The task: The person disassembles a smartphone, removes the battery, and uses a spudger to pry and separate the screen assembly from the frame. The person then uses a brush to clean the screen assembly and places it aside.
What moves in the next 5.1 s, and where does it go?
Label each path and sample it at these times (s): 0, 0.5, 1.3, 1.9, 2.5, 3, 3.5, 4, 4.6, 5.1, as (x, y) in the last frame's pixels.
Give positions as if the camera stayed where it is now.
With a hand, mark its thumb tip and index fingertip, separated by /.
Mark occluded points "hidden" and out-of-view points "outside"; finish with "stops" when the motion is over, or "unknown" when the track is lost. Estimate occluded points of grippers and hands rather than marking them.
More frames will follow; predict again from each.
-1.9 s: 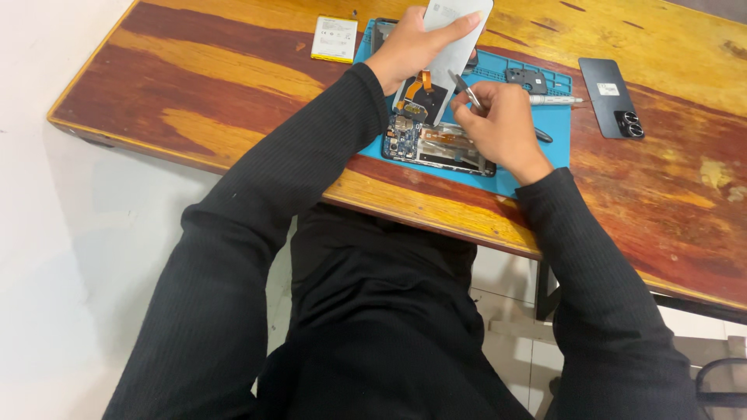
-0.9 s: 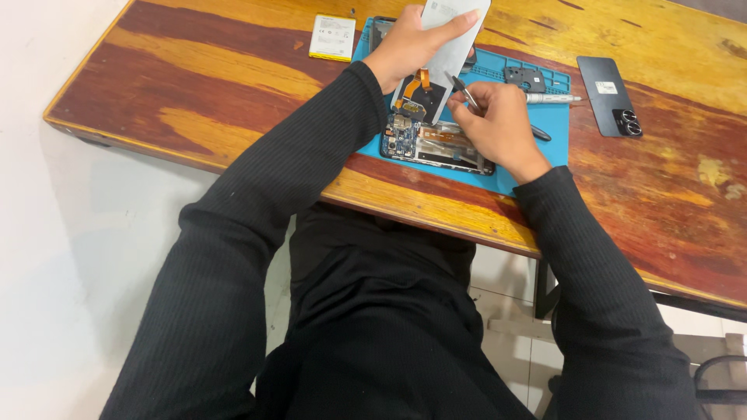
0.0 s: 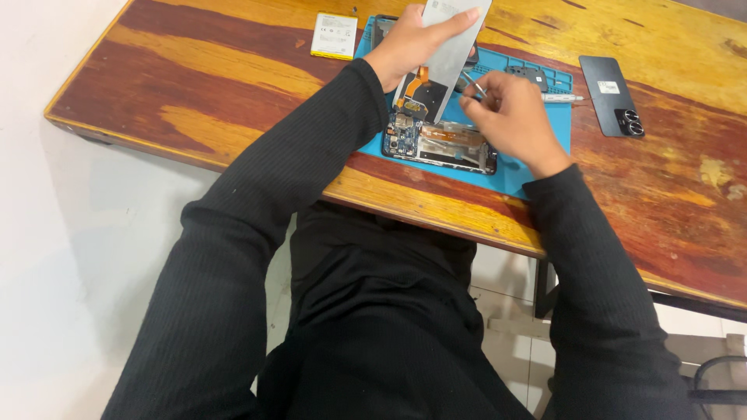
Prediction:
phone screen assembly with orange flex cable: (442, 52) (439, 51) (441, 50) (442, 49) (447, 51) (442, 42) (444, 46) (459, 68) (467, 77) (467, 78)
thin metal pry tool: (476, 86) (470, 94) (471, 95) (478, 87) (488, 77) (490, 78) (497, 80) (521, 64) (548, 51) (556, 51)
left hand: (469, 21)/(472, 14) (455, 11)/(466, 14) (451, 8)/(463, 14) (453, 9)/(463, 15) (455, 10)/(457, 3) outside/(447, 11) (444, 5)/(448, 2) (485, 27)/(494, 32) (501, 52)/(503, 55) (500, 59)/(498, 64)
right hand: (467, 100)/(471, 101) (458, 102)/(457, 108) (458, 99)/(459, 111) (463, 91)/(466, 106) (471, 82)/(476, 103) (471, 85)/(473, 98) (477, 85)/(481, 99) (497, 65)/(505, 87) (524, 46)/(525, 66) (526, 45)/(527, 58)

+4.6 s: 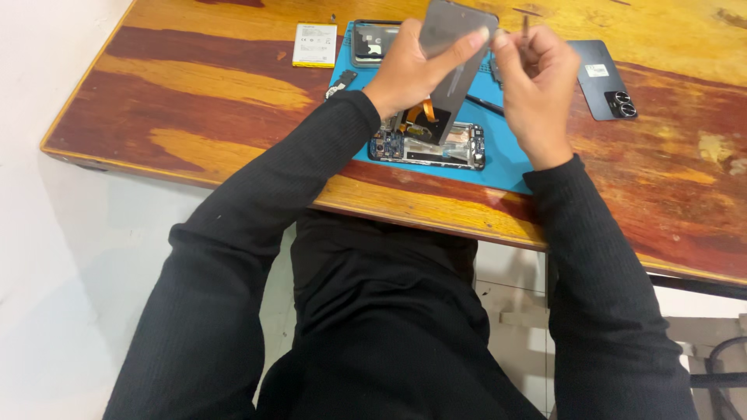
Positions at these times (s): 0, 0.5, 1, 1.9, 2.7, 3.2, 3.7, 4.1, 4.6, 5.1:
phone screen assembly with orange flex cable: (445, 72) (446, 72) (431, 68) (391, 82) (390, 81) (393, 78) (394, 80) stops
thin metal pry tool: (525, 39) (533, 38) (531, 47) (468, 84) (469, 80) (479, 72) (482, 70) (463, 81) (462, 90) (475, 77)
left hand: (476, 44)/(480, 46) (476, 51)/(476, 55) (469, 56)/(471, 26) (432, 91)/(405, 78) (432, 91)/(410, 75) (435, 87)/(407, 70) (436, 88)/(409, 70) (435, 93)/(408, 78) (435, 93)/(413, 76) (436, 91)/(410, 70)
right hand: (500, 35)/(503, 55) (502, 34)/(505, 47) (497, 42)/(499, 44) (456, 86)/(462, 91) (461, 82)/(467, 84) (459, 77)/(460, 86) (462, 77)/(462, 85) (460, 86)/(464, 84) (457, 88)/(462, 84) (459, 78)/(464, 87)

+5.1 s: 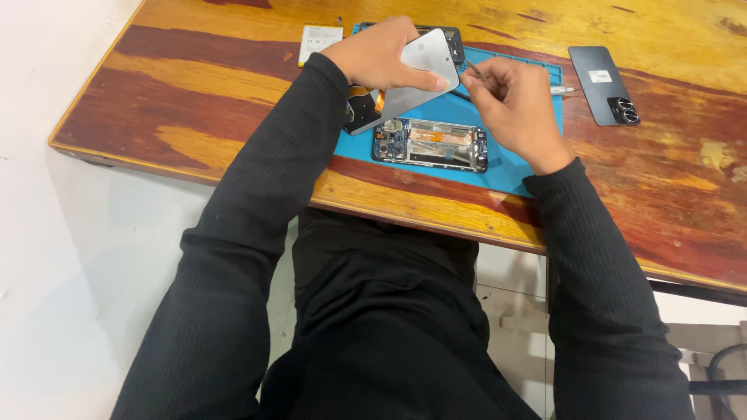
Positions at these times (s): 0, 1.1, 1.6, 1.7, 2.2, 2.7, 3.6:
phone screen assembly with orange flex cable: (400, 83) (408, 86) (411, 83) (412, 82) (413, 75) (410, 69) (424, 67)
thin metal pry tool: (481, 77) (478, 94) (483, 78) (486, 71) (483, 66) (474, 71) (484, 50)
left hand: (442, 90)/(416, 70) (446, 90)/(424, 70) (450, 84)/(434, 74) (450, 84)/(433, 75) (453, 74)/(446, 50) (449, 69)/(446, 55) (463, 49)/(460, 33)
right hand: (466, 78)/(470, 87) (469, 92)/(475, 86) (474, 77)/(477, 81) (482, 72)/(484, 73) (482, 71)/(479, 69) (480, 66)/(481, 76) (486, 57)/(476, 54)

